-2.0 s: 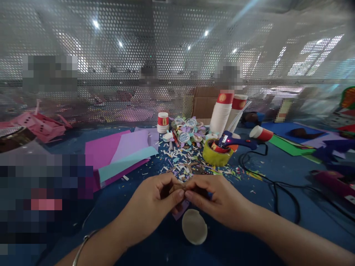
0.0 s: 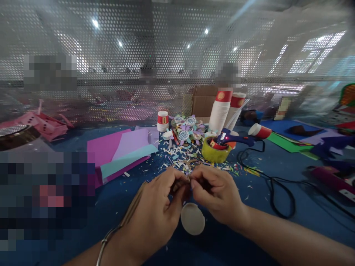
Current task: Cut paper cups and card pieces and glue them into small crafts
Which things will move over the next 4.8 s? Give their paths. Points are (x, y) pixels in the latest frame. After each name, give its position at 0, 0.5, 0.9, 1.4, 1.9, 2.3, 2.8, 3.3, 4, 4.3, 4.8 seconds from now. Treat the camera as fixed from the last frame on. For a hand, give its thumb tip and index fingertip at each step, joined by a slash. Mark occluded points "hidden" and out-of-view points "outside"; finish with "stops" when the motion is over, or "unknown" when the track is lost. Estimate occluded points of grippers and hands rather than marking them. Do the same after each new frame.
small brown cardboard disc: (185, 183) (181, 176) (184, 179) (178, 175) (182, 180) (178, 180) (178, 183) (184, 194) (181, 183) stops
left hand: (186, 186)/(186, 189) (184, 181)/(184, 181) (184, 185)/(187, 186) (186, 177)/(187, 179) (185, 178)/(183, 177) (188, 181)/(186, 184) (187, 187)/(185, 191) (191, 211)/(187, 215) (182, 190)/(189, 180) (185, 190)/(195, 177) (189, 186)/(186, 179)
right hand: (195, 183)/(197, 191) (189, 179)/(191, 184) (190, 179)/(192, 184) (193, 162)/(198, 168) (189, 176)/(188, 178) (190, 184)/(190, 190) (191, 188)/(192, 195) (195, 197)/(198, 207) (187, 176)/(193, 189) (188, 177)/(194, 186) (187, 182)/(191, 187)

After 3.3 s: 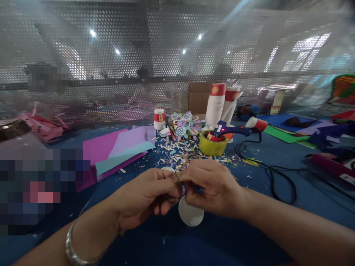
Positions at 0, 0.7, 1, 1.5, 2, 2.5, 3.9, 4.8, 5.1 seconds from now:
small brown cardboard disc: (177, 180) (174, 171) (177, 170) (176, 171) (166, 163) stops
blue hot glue gun: (228, 130) (228, 130) (228, 130) (228, 130) (228, 130) (228, 130) (227, 129) (209, 126) (200, 134)
left hand: (184, 196)/(180, 200) (175, 177)/(183, 166) (178, 177)/(188, 163) (183, 173)/(181, 167) (169, 160)/(162, 162) (170, 162)/(169, 156) (171, 165)/(170, 154) (174, 172)/(170, 157) (174, 170)/(169, 157)
right hand: (188, 183)/(192, 192) (181, 164)/(188, 177) (182, 163)/(189, 173) (181, 170)/(185, 175) (187, 186)/(187, 189) (192, 165)/(186, 167) (228, 135)/(230, 123) (212, 137)/(216, 124) (207, 143)/(207, 131)

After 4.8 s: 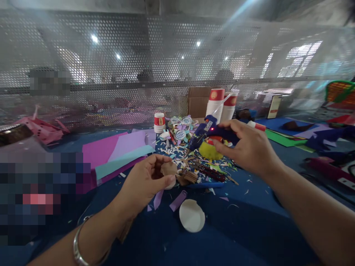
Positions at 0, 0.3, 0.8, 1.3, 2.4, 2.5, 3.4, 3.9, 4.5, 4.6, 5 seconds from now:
small brown cardboard disc: (169, 169) (169, 168) (168, 170) (167, 170) (165, 163) (164, 162) (165, 164) (166, 166) (169, 170) stops
blue hot glue gun: (210, 131) (201, 138) (200, 139) (201, 138) (206, 133) (211, 128) (224, 133) stops
left hand: (176, 176)/(172, 161) (175, 174)/(171, 161) (178, 177)/(173, 162) (175, 174)/(171, 161) (174, 167)/(168, 156) (172, 165)/(167, 155) (176, 169)/(168, 157) (176, 170)/(169, 158) (180, 174)/(170, 161) stops
right hand: (213, 141)/(217, 129) (208, 148)/(208, 136) (207, 148)/(206, 136) (208, 148)/(206, 135) (211, 142)/(212, 132) (214, 138)/(216, 127) (225, 134)/(226, 132) (188, 190)/(185, 192) (189, 195)/(186, 193) (186, 196)/(186, 192) (186, 200)/(188, 197)

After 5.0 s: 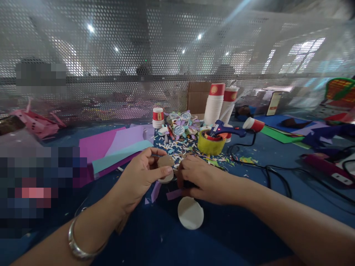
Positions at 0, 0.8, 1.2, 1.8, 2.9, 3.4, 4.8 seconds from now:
small brown cardboard disc: (165, 163) (167, 164) (168, 169) (169, 170) (173, 173) (174, 172) (176, 165)
purple paper strip with rounded end: (176, 194) (176, 177) (179, 172) (180, 173) (179, 177) (187, 186) hidden
left hand: (176, 167)/(166, 154) (174, 164)/(169, 159) (179, 171)/(174, 164) (177, 171)/(174, 168) (181, 175)/(178, 170) (183, 181)/(174, 170) (179, 172)/(175, 163)
right hand: (182, 194)/(184, 190) (187, 176)/(189, 176) (187, 172)/(189, 173) (187, 173)/(190, 174) (185, 178)/(185, 180) (180, 173)/(182, 174) (179, 169)/(186, 179)

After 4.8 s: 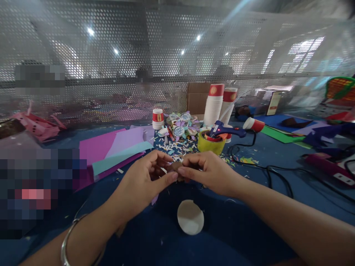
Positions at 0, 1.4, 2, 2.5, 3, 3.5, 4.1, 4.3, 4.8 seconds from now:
small brown cardboard disc: (175, 167) (167, 162) (178, 169) (178, 172) (168, 163) (169, 164) (169, 164) (169, 165) (168, 168)
blue hot glue gun: (224, 130) (221, 130) (222, 130) (222, 130) (220, 130) (223, 131) (212, 122) (200, 133) (195, 136)
purple paper strip with rounded end: hidden (160, 175) hidden hidden (156, 172) (155, 170) stops
left hand: (179, 174)/(175, 165) (169, 163)/(162, 166) (169, 174)/(179, 178) (180, 174)/(173, 174) (167, 162)/(158, 164) (168, 164)/(159, 164) (171, 165)/(167, 163) (172, 165)/(169, 164) (173, 168)/(170, 165)
right hand: (179, 170)/(186, 181) (223, 136)/(224, 128) (177, 167)/(187, 181) (183, 168)/(189, 176) (222, 136)/(224, 127) (225, 137)/(226, 127) (217, 133)/(221, 121) (209, 143)/(207, 130) (205, 145)/(202, 134)

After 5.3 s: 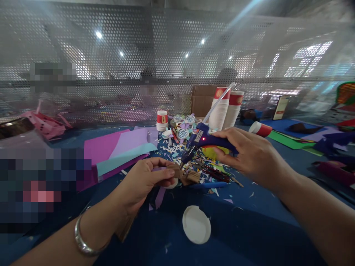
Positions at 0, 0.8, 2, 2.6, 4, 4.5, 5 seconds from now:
small brown cardboard disc: (174, 171) (173, 167) (170, 161) (160, 154) (169, 167) (171, 172) (172, 169)
blue hot glue gun: (204, 139) (206, 137) (223, 138) (229, 135) stops
purple paper strip with pointed end: (160, 197) (160, 197) (160, 197) hidden (169, 170) (171, 174) (170, 176)
left hand: (178, 170)/(175, 167) (174, 167)/(173, 166) (168, 160)/(168, 161) (161, 155)/(157, 156) (178, 171)/(171, 165) (179, 175)/(169, 168) (178, 167)/(170, 169)
right hand: (215, 148)/(210, 139) (216, 146)/(212, 137) (219, 138)/(217, 135) (160, 203)/(155, 201) (172, 157)/(178, 157) (169, 160)/(176, 160) (169, 164)/(177, 163)

